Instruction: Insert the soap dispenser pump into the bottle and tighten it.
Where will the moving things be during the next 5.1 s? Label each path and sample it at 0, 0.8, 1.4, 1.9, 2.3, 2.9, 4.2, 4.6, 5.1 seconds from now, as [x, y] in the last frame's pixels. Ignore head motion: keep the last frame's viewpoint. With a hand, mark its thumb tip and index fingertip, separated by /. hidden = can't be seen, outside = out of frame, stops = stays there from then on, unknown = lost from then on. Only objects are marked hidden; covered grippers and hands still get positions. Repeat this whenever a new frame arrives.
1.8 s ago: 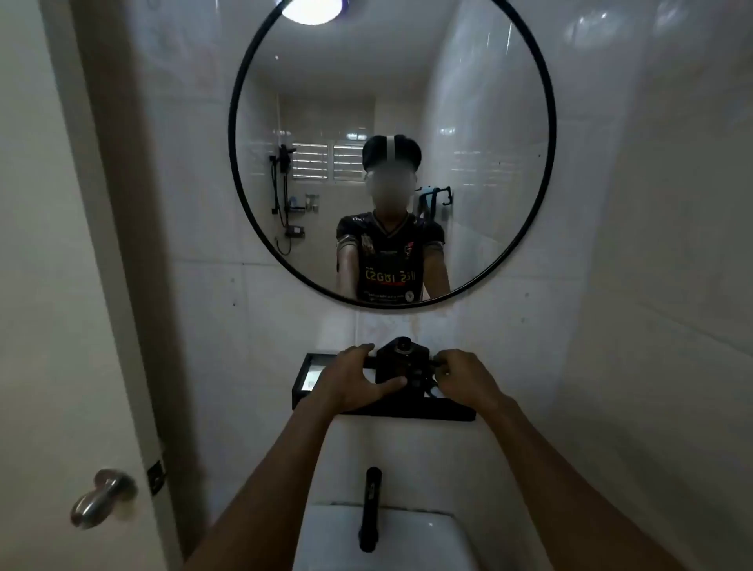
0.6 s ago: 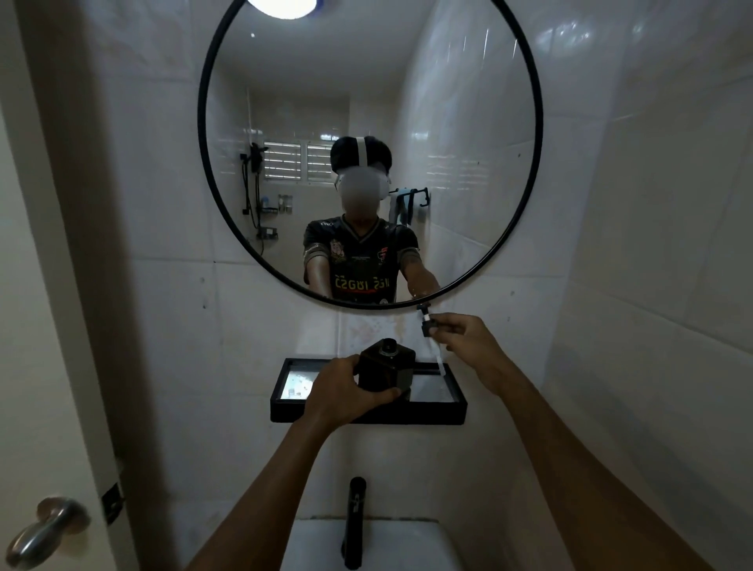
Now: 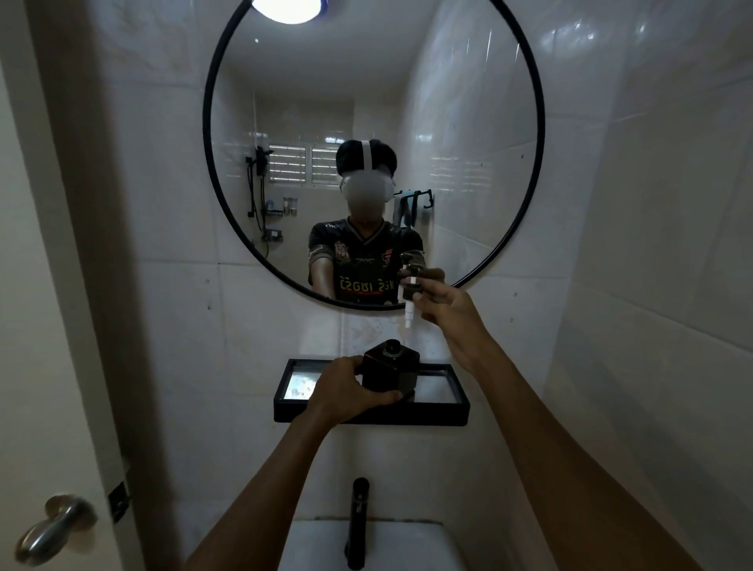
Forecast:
black soap pump with white tube: [412, 290] [398, 312] [399, 327] [400, 334] stops
left hand: [401, 394]/[382, 369] [390, 395]/[381, 371] [378, 390]/[389, 369] [380, 386]/[392, 357] [376, 387]/[390, 357] stops
right hand: [414, 299]/[409, 282] [406, 324]/[393, 308] [407, 342]/[395, 324] [404, 350]/[398, 331] [404, 348]/[398, 333] [399, 353]/[397, 338] [402, 345]/[397, 332] [402, 346]/[395, 332] [402, 349]/[393, 338]

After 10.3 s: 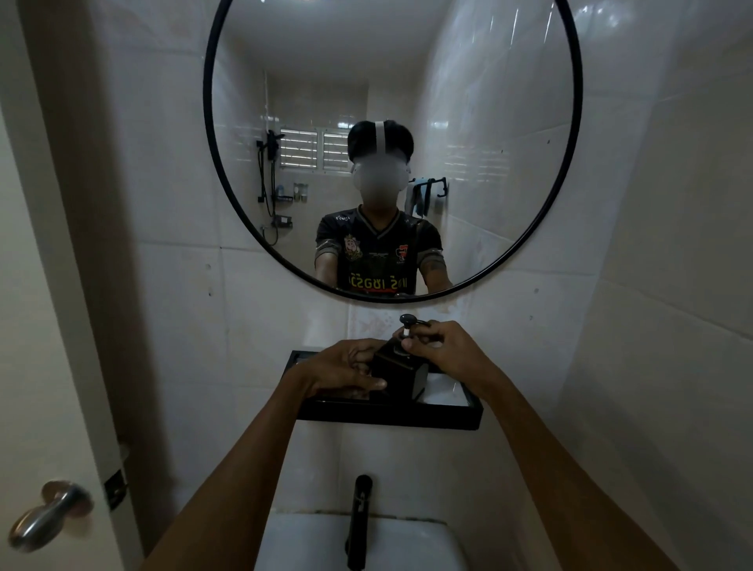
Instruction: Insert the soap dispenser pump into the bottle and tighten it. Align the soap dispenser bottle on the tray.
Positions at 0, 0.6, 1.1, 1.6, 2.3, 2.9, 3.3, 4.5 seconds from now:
left hand: [379, 388]/[395, 353] [383, 387]/[396, 351] [405, 385]/[393, 352] [396, 385]/[385, 353] [378, 374]/[377, 358] [385, 394]/[385, 349] [389, 388]/[388, 351] [385, 389]/[393, 350]
right hand: [404, 342]/[398, 336] [404, 342]/[397, 332] [398, 339]/[397, 331] [419, 343]/[408, 333] [433, 354]/[424, 343] [420, 362]/[416, 345] [422, 366]/[416, 350] [412, 324]/[398, 312]

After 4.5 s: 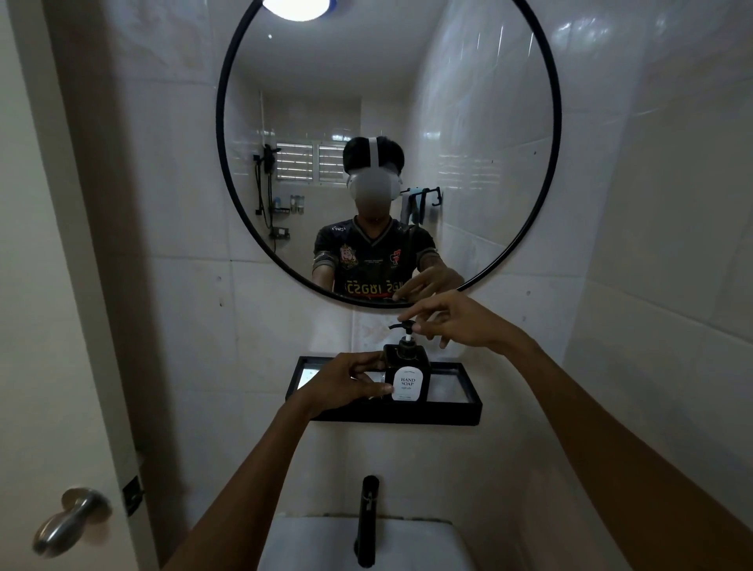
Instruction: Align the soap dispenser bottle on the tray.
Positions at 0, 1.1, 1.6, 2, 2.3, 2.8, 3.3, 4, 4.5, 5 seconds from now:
black hand soap bottle: [407, 373] [407, 374] [407, 374] [407, 373] [407, 374] [408, 374] [407, 374] [425, 374] [454, 374] [455, 375]
black soap pump with white tube: [408, 336] [407, 336] [408, 337] [408, 336] [407, 336] [410, 336] [409, 335] [427, 336] [453, 337] [456, 338]
left hand: [389, 389]/[396, 352] [391, 387]/[393, 352] [391, 386]/[391, 351] [391, 386]/[391, 350] [390, 387]/[391, 351] [391, 387]/[391, 351] [391, 388]/[391, 350] [415, 376]/[407, 347] [443, 376]/[435, 348] [445, 376]/[442, 347]
right hand: [413, 326]/[400, 316] [421, 325]/[405, 329] [419, 326]/[404, 329] [419, 326]/[405, 329] [418, 327]/[404, 329] [429, 328]/[414, 312] [430, 381]/[423, 349] [449, 375]/[440, 346] [475, 373]/[463, 346] [477, 371]/[464, 346]

